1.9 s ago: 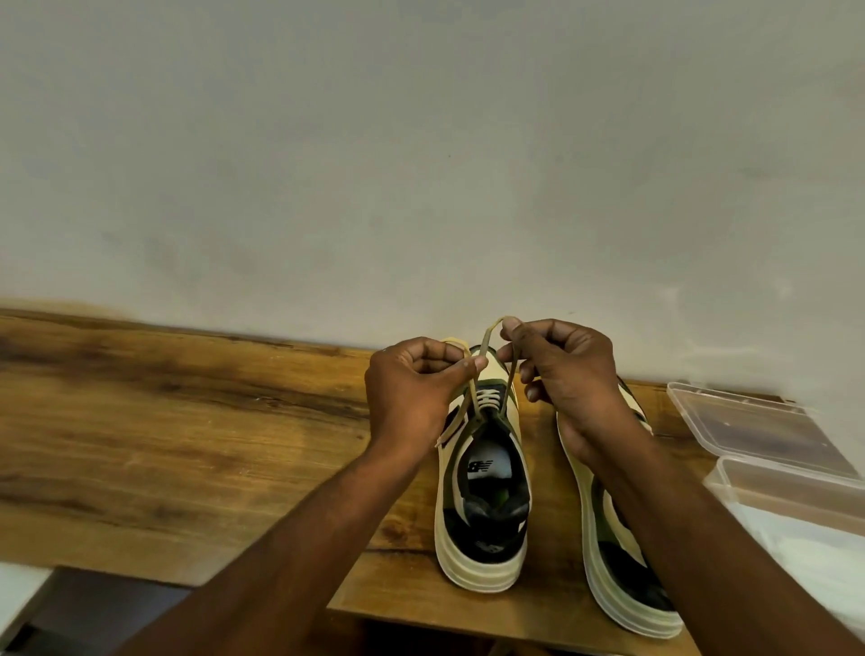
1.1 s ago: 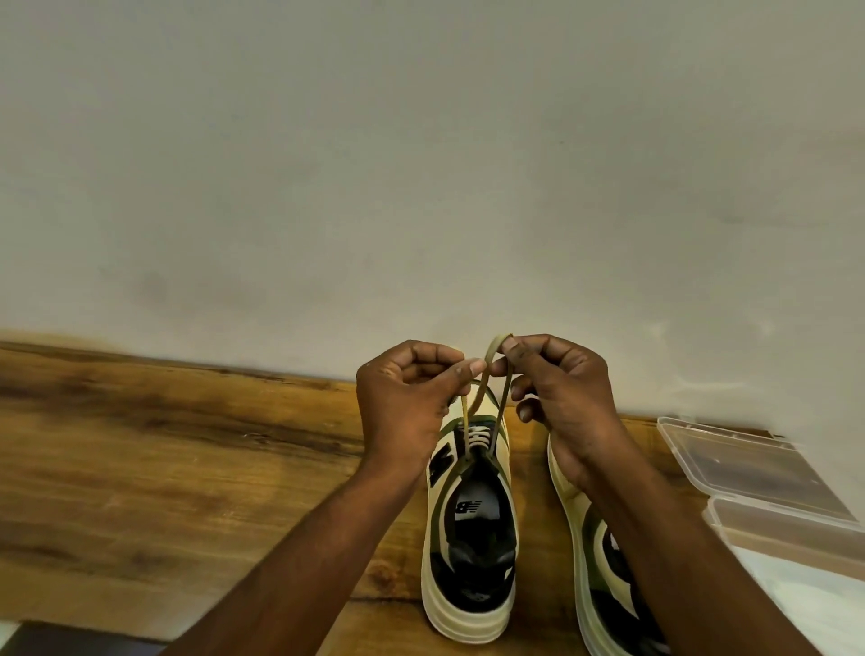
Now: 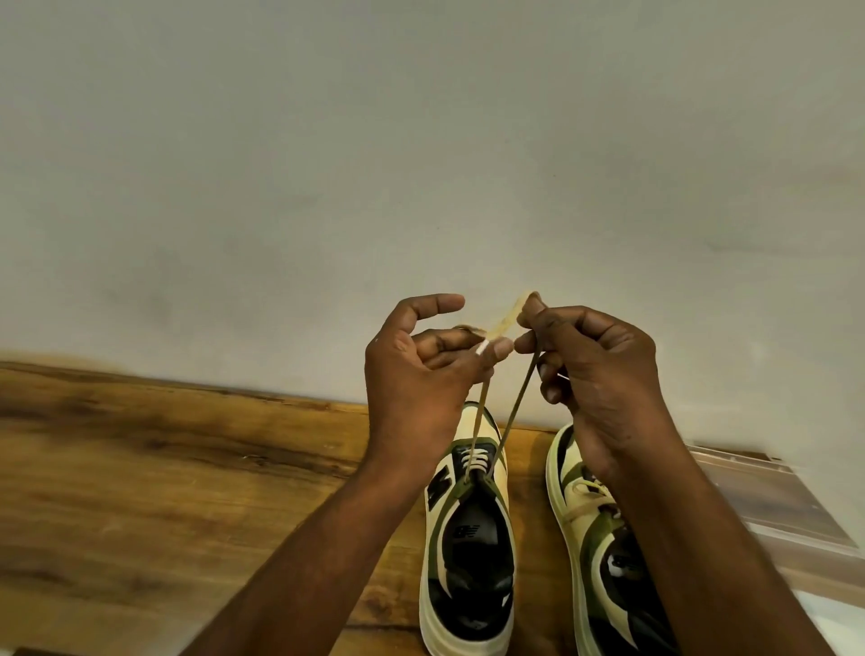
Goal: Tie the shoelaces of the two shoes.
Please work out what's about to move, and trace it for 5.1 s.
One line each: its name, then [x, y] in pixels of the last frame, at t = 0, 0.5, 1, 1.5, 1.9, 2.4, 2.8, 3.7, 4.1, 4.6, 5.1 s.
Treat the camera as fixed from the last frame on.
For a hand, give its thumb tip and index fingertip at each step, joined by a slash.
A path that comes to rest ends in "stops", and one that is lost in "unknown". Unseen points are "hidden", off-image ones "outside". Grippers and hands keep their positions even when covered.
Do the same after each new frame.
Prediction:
beige shoelace: [482, 433] [480, 434] [478, 423] [484, 418] [485, 419] [476, 434] [467, 444] [471, 429] [479, 421] [488, 414] [487, 409]
left hand: [502, 347]/[460, 301] [487, 310]/[449, 272] [474, 317]/[443, 265] [460, 326]/[459, 283] [475, 317]/[451, 276] [436, 305]/[378, 277] [454, 285]/[445, 272] [474, 246]/[473, 245] [501, 222]/[498, 213] [512, 219]/[510, 206] [510, 221]/[506, 206]
right hand: [538, 304]/[526, 325] [530, 310]/[512, 327] [492, 323]/[481, 339] [493, 329]/[477, 337] [493, 336]/[474, 338] [464, 374]/[445, 379] [535, 317]/[512, 315] [539, 282]/[532, 277] [556, 257]/[546, 252] [565, 246]/[563, 234] [557, 235]/[554, 230]

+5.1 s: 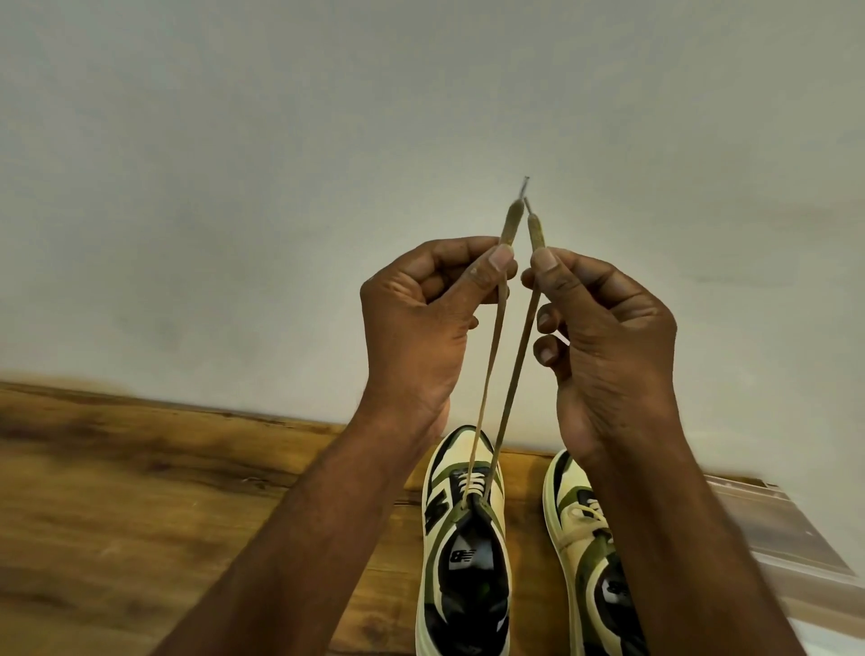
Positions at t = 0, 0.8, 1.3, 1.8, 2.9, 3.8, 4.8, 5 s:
beige shoelace: [480, 433] [476, 434] [471, 434] [474, 438] [476, 430] [468, 371] [470, 457] [467, 468]
left hand: [500, 259]/[496, 246] [503, 277]/[494, 252] [490, 274]/[482, 258] [498, 280]/[500, 263] [481, 275]/[480, 276] [366, 309]/[368, 313] [305, 389]/[302, 389] [281, 402]/[279, 403]
right hand: [543, 272]/[541, 267] [530, 287]/[522, 271] [502, 306]/[535, 251] [534, 291]/[524, 275] [527, 307]/[542, 300] [582, 369]/[585, 363] [644, 480]/[625, 454] [630, 481]/[627, 472]

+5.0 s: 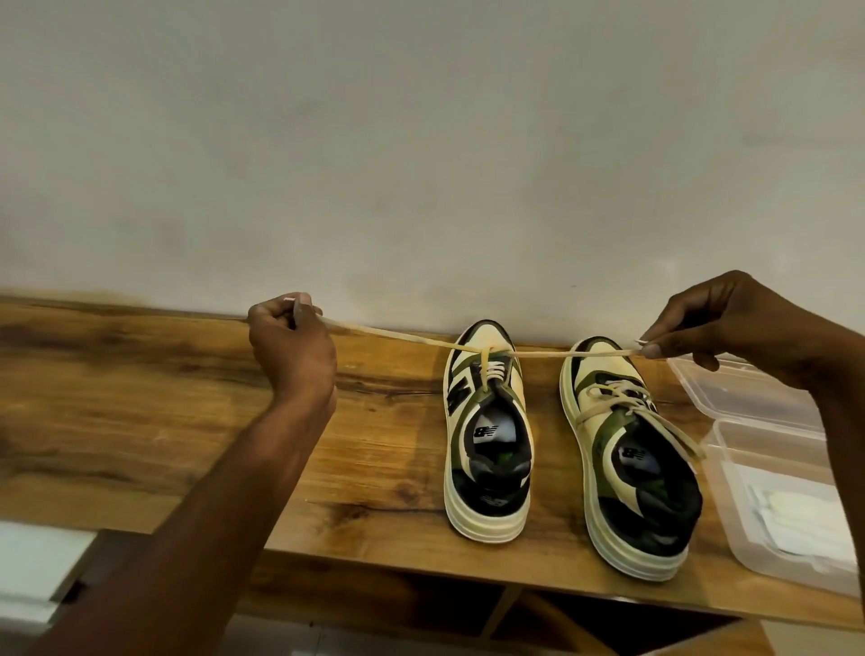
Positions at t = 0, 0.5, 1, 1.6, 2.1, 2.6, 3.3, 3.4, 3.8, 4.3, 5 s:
beige shoelace: [489, 352] [490, 380] [491, 383] [492, 389] [494, 388] [496, 396] [496, 389] [497, 387] [495, 378] [496, 370] [495, 369]
left hand: [298, 297]/[295, 299] [279, 347]/[277, 349] [324, 360]/[321, 357] [478, 390]/[483, 382] [464, 385]/[466, 387] [461, 394]/[461, 399] [463, 356]/[477, 373] [462, 348]/[476, 366] [478, 357]/[482, 355] [483, 360]/[483, 346] [493, 367]/[474, 337]
right hand: [655, 355]/[652, 347] [680, 378]/[683, 367] [649, 385]/[644, 368] [497, 399]/[503, 387] [522, 390]/[522, 388] [532, 399]/[535, 400] [534, 370]/[530, 388] [527, 356]/[523, 376] [508, 348]/[501, 354] [506, 355]/[503, 347] [501, 351]/[487, 347]

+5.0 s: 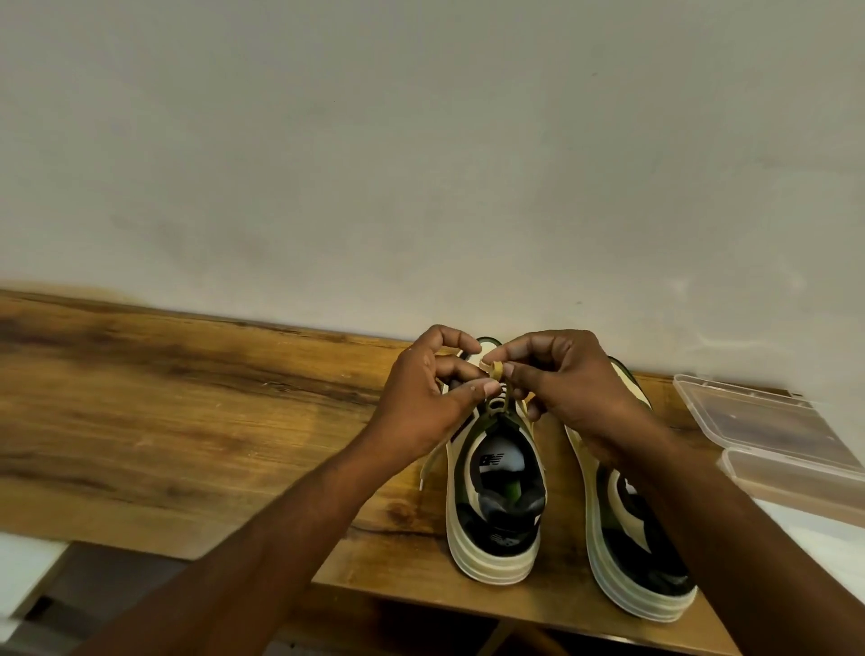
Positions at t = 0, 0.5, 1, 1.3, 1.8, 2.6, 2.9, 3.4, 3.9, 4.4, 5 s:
beige shoelace: [497, 385] [498, 389] [495, 390] [490, 392] [492, 389] [477, 394] [492, 392] [489, 395] [493, 407] [496, 414] [493, 416]
left hand: [496, 384]/[477, 351] [496, 380]/[480, 372] [484, 380]/[470, 375] [482, 380]/[470, 374] [484, 382]/[476, 377] [475, 386]/[470, 383] [477, 382]/[473, 377] [460, 387]/[456, 382] [446, 393]/[444, 391] stops
right hand: [505, 367]/[490, 362] [501, 363]/[495, 359] [491, 359]/[494, 357] [490, 389]/[478, 374] [502, 391]/[501, 404] [496, 402]/[481, 398] [507, 398]/[497, 395] [520, 404]/[525, 404] [559, 413]/[557, 412] [568, 432]/[569, 424] [561, 452]/[562, 441]

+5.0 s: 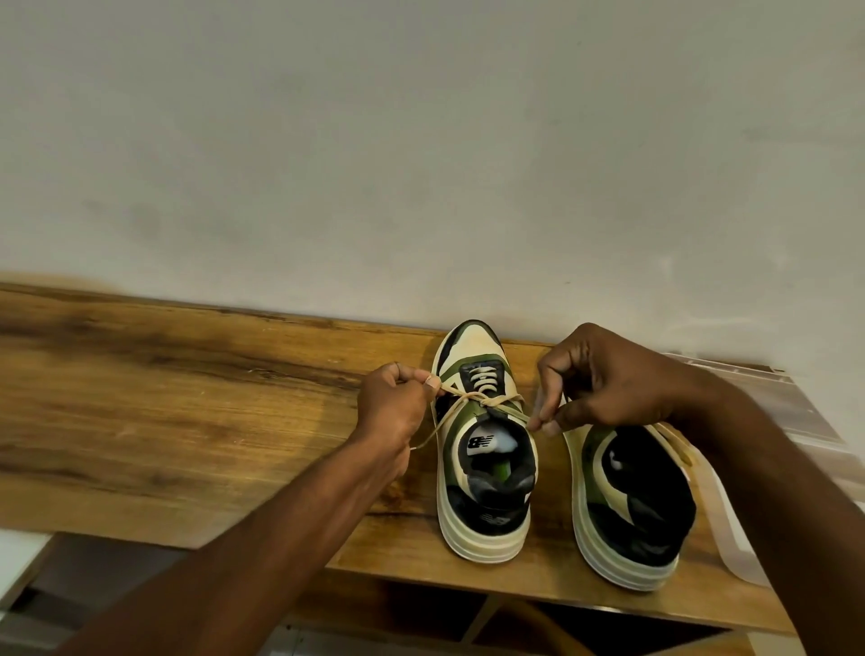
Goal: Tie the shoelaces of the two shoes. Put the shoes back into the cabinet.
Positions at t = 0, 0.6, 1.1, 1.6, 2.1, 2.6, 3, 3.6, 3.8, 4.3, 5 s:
cream, green and black sneaker: [484, 441] [484, 441] [484, 441] [483, 428] [478, 421] [482, 418] [461, 447] [309, 563] [180, 639] outside outside
cream, green and black sneaker: [627, 471] [627, 471] [627, 471] [630, 466] [630, 463] [599, 450] [581, 483] [451, 620] outside outside outside
left hand: [430, 382]/[431, 378] [438, 381]/[437, 376] [445, 368]/[429, 365] [597, 571]/[446, 420] [559, 514]/[425, 430] [548, 507]/[444, 432] [528, 541]/[432, 465] outside/[257, 624] outside outside outside
right hand: [546, 430]/[547, 419] [535, 422]/[534, 411] [523, 388]/[516, 363] [596, 473]/[676, 416] [563, 534]/[692, 476] [550, 518]/[646, 461] [526, 555]/[626, 491] outside/[513, 609] outside outside outside

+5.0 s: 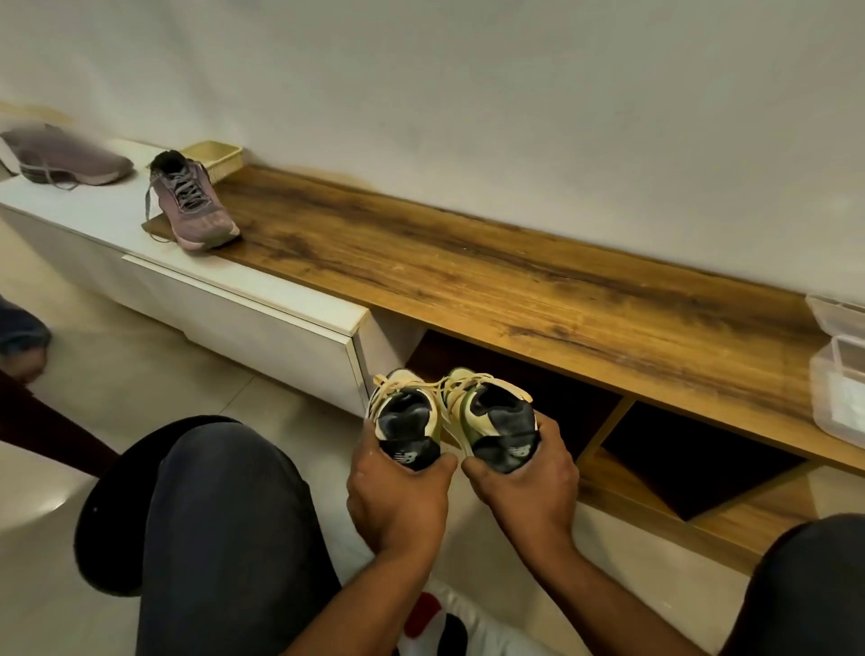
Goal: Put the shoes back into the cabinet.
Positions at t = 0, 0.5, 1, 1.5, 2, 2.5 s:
cream, green and black sneaker: [407, 419] [465, 387] [473, 390] [470, 395] [481, 398] [485, 394]
cream, green and black sneaker: [491, 419] [535, 402] [536, 407] [519, 412] [524, 409] [525, 404]
left hand: [453, 449]/[396, 414] [508, 410]/[443, 372] [497, 419]/[457, 385] [489, 424]/[449, 386] [497, 422]/[459, 382] [496, 423]/[462, 382]
right hand: [466, 464]/[513, 413] [502, 419]/[558, 393] [504, 421]/[557, 409] [489, 429]/[538, 415] [496, 417]/[532, 416] [503, 419]/[526, 419]

